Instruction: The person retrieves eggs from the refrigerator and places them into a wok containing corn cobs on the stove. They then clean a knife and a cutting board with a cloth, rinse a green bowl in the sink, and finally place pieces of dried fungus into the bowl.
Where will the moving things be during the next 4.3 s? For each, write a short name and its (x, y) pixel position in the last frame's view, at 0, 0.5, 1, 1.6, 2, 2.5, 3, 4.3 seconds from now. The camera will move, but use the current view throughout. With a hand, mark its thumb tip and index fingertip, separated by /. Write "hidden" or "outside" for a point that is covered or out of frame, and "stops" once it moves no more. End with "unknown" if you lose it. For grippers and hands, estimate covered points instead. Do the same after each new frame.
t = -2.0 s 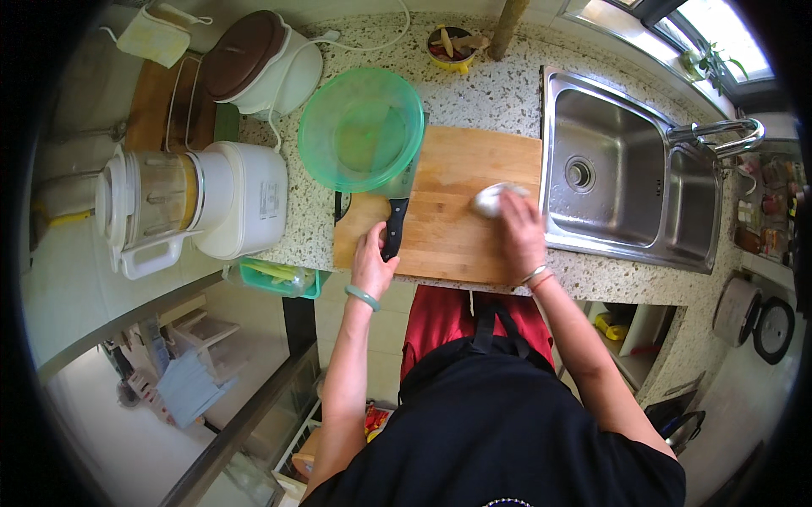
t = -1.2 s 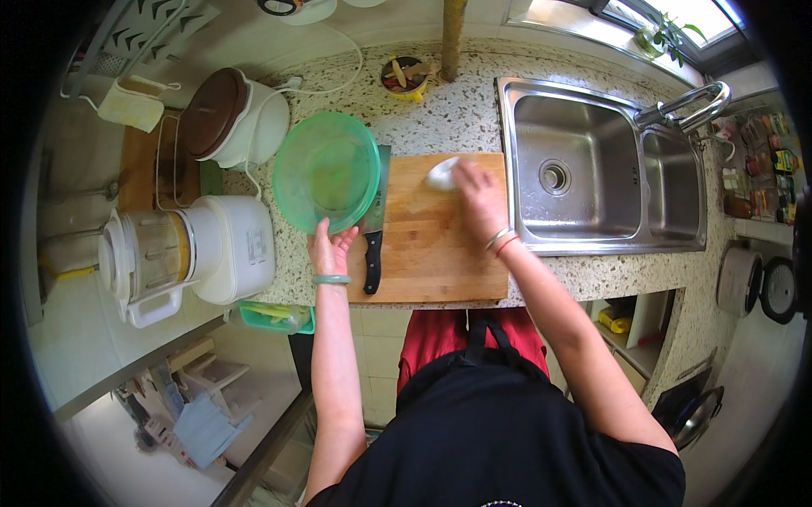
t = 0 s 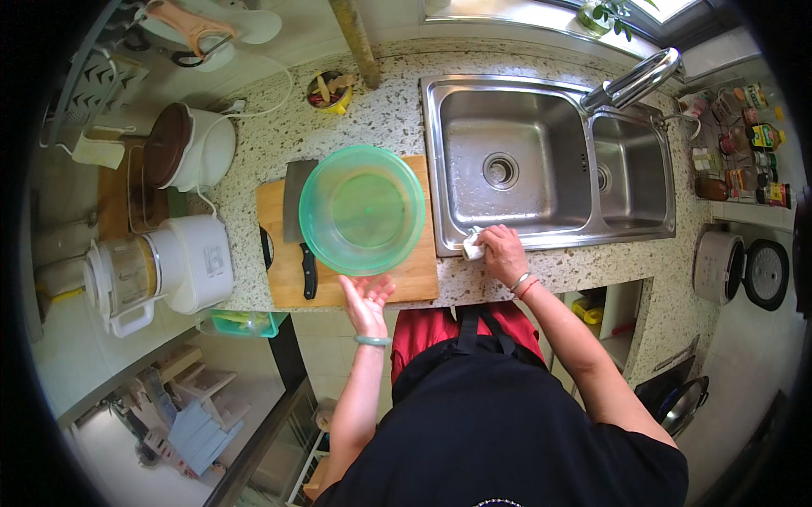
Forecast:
white cleaning cloth: (473, 243) (563, 199) (611, 211) (510, 217) (587, 202) (575, 155) (592, 128) (552, 154)
left hand: (344, 275)/(364, 268) (516, 225)/(498, 188) (554, 229)/(545, 215) (518, 214)/(511, 199) (583, 208)/(571, 197) (599, 176)/(575, 158) (613, 155)/(602, 135) (550, 157)/(543, 148)
right hand: (487, 245)/(481, 244) (576, 195)/(570, 191) (620, 220)/(617, 216) (500, 225)/(499, 222) (586, 220)/(590, 205) (577, 172)/(589, 154) (603, 142)/(604, 128) (558, 158)/(555, 148)

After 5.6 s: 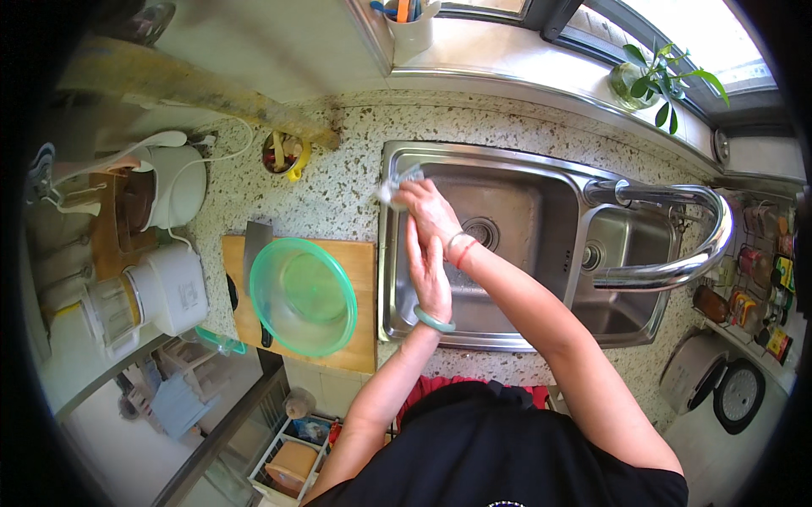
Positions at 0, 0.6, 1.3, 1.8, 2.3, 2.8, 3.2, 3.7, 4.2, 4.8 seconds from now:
white cleaning cloth: (400, 188) (380, 228) (389, 269) (478, 326) (584, 339) (579, 355) stops
translucent green plastic bowl: (303, 297) (303, 297) (303, 297) (303, 297) (303, 297) (303, 297) (303, 297) (303, 296) (358, 270) (491, 231)
left hand: (434, 237)/(413, 216) (417, 302)/(394, 280) (399, 340)/(386, 316) (475, 329)/(479, 310) (509, 334)/(518, 322) (502, 328)/(513, 311) (432, 312)/(423, 283) (324, 326)/(345, 311) (362, 312)/(362, 300) (463, 256)/(451, 247)
right hand: (408, 212)/(397, 199) (406, 254)/(381, 238) (403, 291)/(390, 274) (487, 331)/(483, 334) (583, 356)/(587, 345) (517, 332)/(514, 315) (462, 300)/(463, 279) (350, 294)/(365, 274) (418, 286)/(423, 286) (516, 261)/(518, 258)

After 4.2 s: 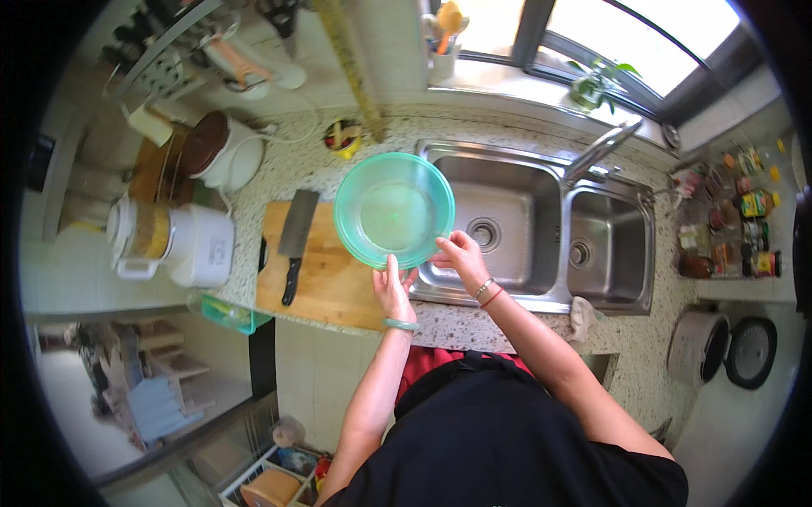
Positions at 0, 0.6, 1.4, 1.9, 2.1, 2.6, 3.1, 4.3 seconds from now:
translucent green plastic bowl: (395, 212) (493, 222) (479, 240) (483, 232) stops
left hand: (390, 258)/(389, 253) (471, 245)/(460, 241) (453, 260)/(443, 255) (481, 222)/(492, 223) (497, 225)/(508, 225) (483, 235)/(489, 236) (474, 237)/(473, 238) (462, 242)/(459, 243)
right hand: (439, 237)/(442, 242) (515, 250)/(517, 251) (519, 250)/(520, 256) (614, 176)/(606, 176) (612, 165)/(604, 170) (607, 181)/(601, 185) (516, 244)/(510, 245) (513, 254)/(510, 256)

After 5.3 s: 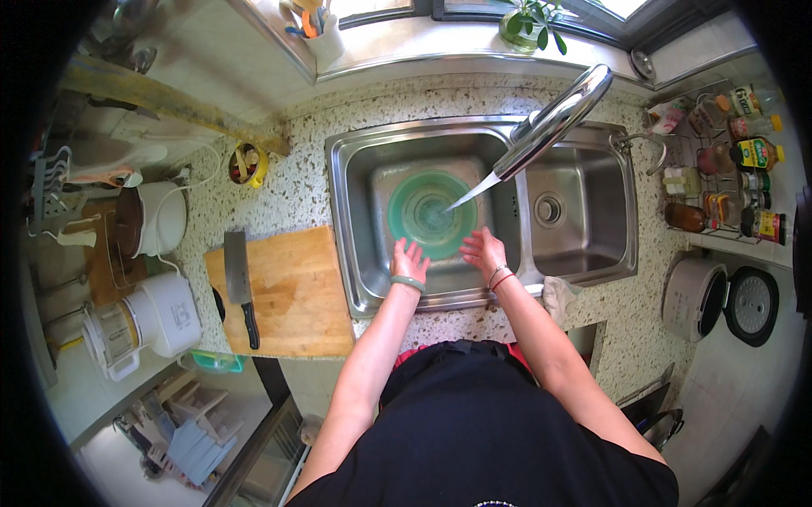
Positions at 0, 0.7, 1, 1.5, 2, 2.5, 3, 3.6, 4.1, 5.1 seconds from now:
left hand: (396, 239)/(403, 236) (373, 205)/(379, 203) (369, 215)/(372, 217) (389, 231)/(383, 231) (397, 233)/(390, 230) stops

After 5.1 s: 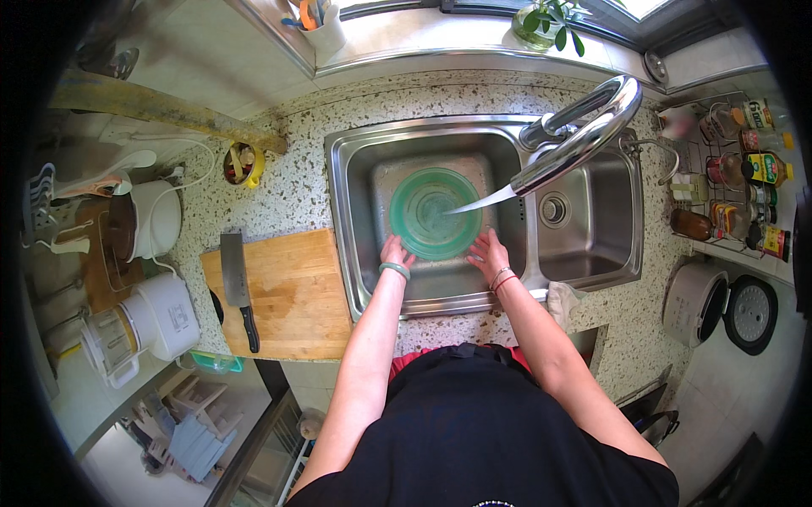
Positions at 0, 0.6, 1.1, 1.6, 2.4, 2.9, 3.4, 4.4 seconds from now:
left hand: (397, 233)/(393, 232) (393, 232)/(396, 232) (389, 223)/(388, 223) (384, 216)/(386, 216) (388, 221)/(379, 214) (387, 225)/(382, 218) (387, 225)/(383, 220) (403, 229)/(393, 229)
right hand: (491, 227)/(478, 234) (492, 227)/(479, 234) (496, 222)/(481, 226) (498, 200)/(485, 207) (578, 143)/(578, 140) (576, 120)/(574, 122) (577, 121)/(575, 122) (570, 136)/(574, 136)

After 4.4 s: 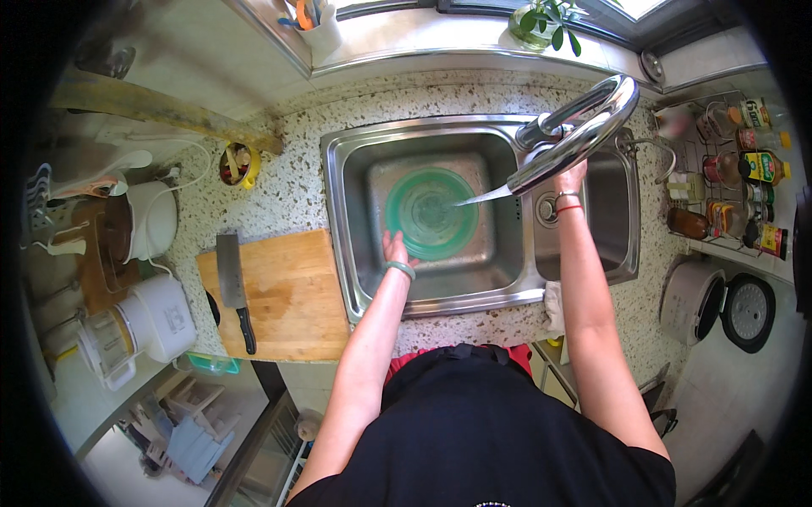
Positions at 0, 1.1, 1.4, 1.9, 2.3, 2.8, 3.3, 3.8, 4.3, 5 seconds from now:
left hand: (400, 229)/(389, 230) (408, 232)/(392, 232) (408, 232)/(394, 231) (408, 233)/(394, 231) (399, 230)/(390, 227) (402, 211)/(424, 197) (463, 252)/(489, 246) (549, 388)/(558, 385) (493, 473)/(494, 471) (465, 496)/(462, 494)
right hand: (567, 136)/(571, 136) (568, 125)/(571, 124) (569, 125)/(572, 123) (566, 125)/(572, 123) (561, 137)/(570, 135) (531, 204)/(494, 187) (551, 302)/(531, 273) (544, 437)/(553, 413) (464, 498)/(479, 486) (433, 504)/(444, 499)

